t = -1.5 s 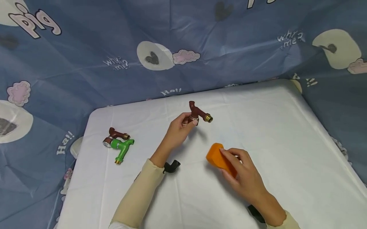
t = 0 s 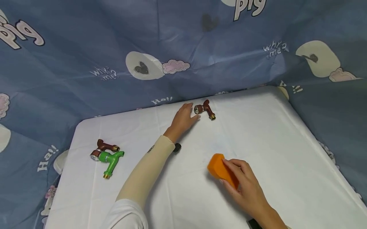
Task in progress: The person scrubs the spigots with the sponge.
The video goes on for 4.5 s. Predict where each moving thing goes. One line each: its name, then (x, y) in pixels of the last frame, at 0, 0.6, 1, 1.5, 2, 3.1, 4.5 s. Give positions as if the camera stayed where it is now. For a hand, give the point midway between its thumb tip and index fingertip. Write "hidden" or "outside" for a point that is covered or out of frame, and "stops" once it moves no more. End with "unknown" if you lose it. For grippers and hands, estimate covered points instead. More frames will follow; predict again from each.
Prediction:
green spigot: (112, 159) (112, 159) (112, 159) (110, 159) (112, 160) (144, 162) (178, 167)
orange sponge: (221, 169) (219, 173) (218, 172) (220, 172) (220, 172) (216, 167) (198, 158)
left hand: (192, 109) (152, 132) (113, 151) (106, 157) (107, 156) (141, 152) (178, 157)
right hand: (219, 171) (217, 174) (216, 174) (218, 173) (218, 173) (214, 169) (196, 164)

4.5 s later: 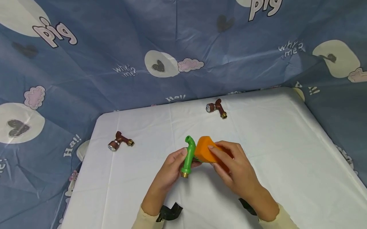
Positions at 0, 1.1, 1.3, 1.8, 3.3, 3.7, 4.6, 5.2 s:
green spigot: (190, 155) (191, 155) (192, 158) (196, 158) (191, 157) (186, 158) (192, 151) (185, 161)
orange sponge: (208, 151) (200, 162) (206, 158) (217, 153) (201, 163) (199, 162) (191, 168) (200, 157)
right hand: (207, 156) (200, 165) (205, 161) (215, 156) (201, 168) (197, 167) (193, 172) (200, 162)

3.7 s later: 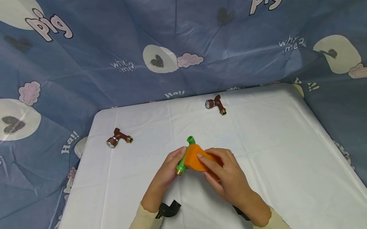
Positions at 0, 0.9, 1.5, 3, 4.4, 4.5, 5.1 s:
green spigot: (186, 155) (192, 148) (185, 158) (191, 161) (195, 161) (195, 161) (190, 157)
orange sponge: (199, 159) (191, 165) (200, 154) (219, 153) (219, 147) (216, 149) (211, 159)
right hand: (197, 164) (193, 169) (200, 158) (219, 154) (220, 153) (215, 154) (208, 165)

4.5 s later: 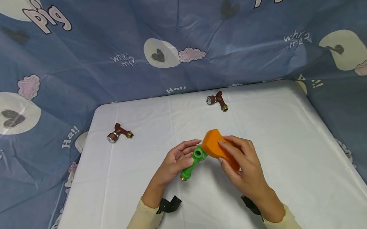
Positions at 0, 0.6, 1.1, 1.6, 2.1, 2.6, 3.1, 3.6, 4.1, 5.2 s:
green spigot: (196, 158) (191, 154) (192, 154) (191, 152) (191, 151) (186, 146) (183, 143) (183, 141) (186, 145) (191, 149)
orange sponge: (217, 146) (212, 157) (218, 148) (215, 155) (203, 159) (201, 170) (201, 172) (197, 179) (203, 166) (204, 161)
left hand: (192, 150) (188, 147) (189, 146) (188, 144) (189, 143) (182, 139) (178, 137) (177, 135) (183, 138) (187, 143)
right hand: (216, 152) (209, 162) (215, 154) (213, 159) (202, 163) (199, 174) (200, 177) (196, 183) (203, 171) (203, 166)

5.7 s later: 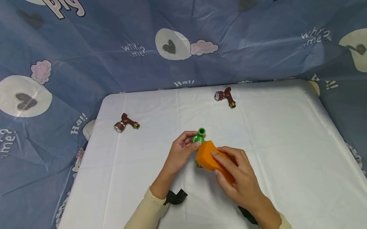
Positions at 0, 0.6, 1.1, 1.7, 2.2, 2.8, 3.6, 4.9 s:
green spigot: (199, 142) (200, 144) (202, 142) (206, 142) (210, 145) (206, 139) stops
orange sponge: (211, 158) (213, 155) (213, 152) (223, 148) (220, 144) (220, 152) (220, 146) (223, 149)
left hand: (196, 138) (197, 137) (197, 135) (198, 142) (201, 145) (197, 141) stops
right hand: (210, 163) (211, 161) (212, 158) (221, 153) (218, 149) (220, 157) (220, 150) (225, 153)

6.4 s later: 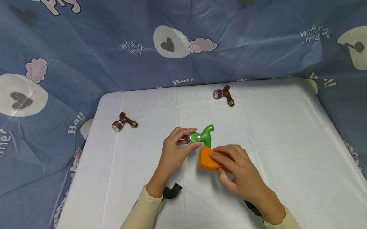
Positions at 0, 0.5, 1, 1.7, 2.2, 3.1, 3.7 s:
green spigot: (205, 137) (207, 142) (208, 148) (208, 151) (209, 151) (208, 157) (208, 162)
orange sponge: (211, 160) (213, 146) (218, 139) (216, 140) (228, 135) (216, 143) (219, 149)
left hand: (196, 138) (196, 140) (199, 144) (200, 142) (201, 145) (204, 146) (205, 152)
right hand: (213, 161) (213, 151) (219, 144) (216, 145) (229, 140) (219, 149) (221, 156)

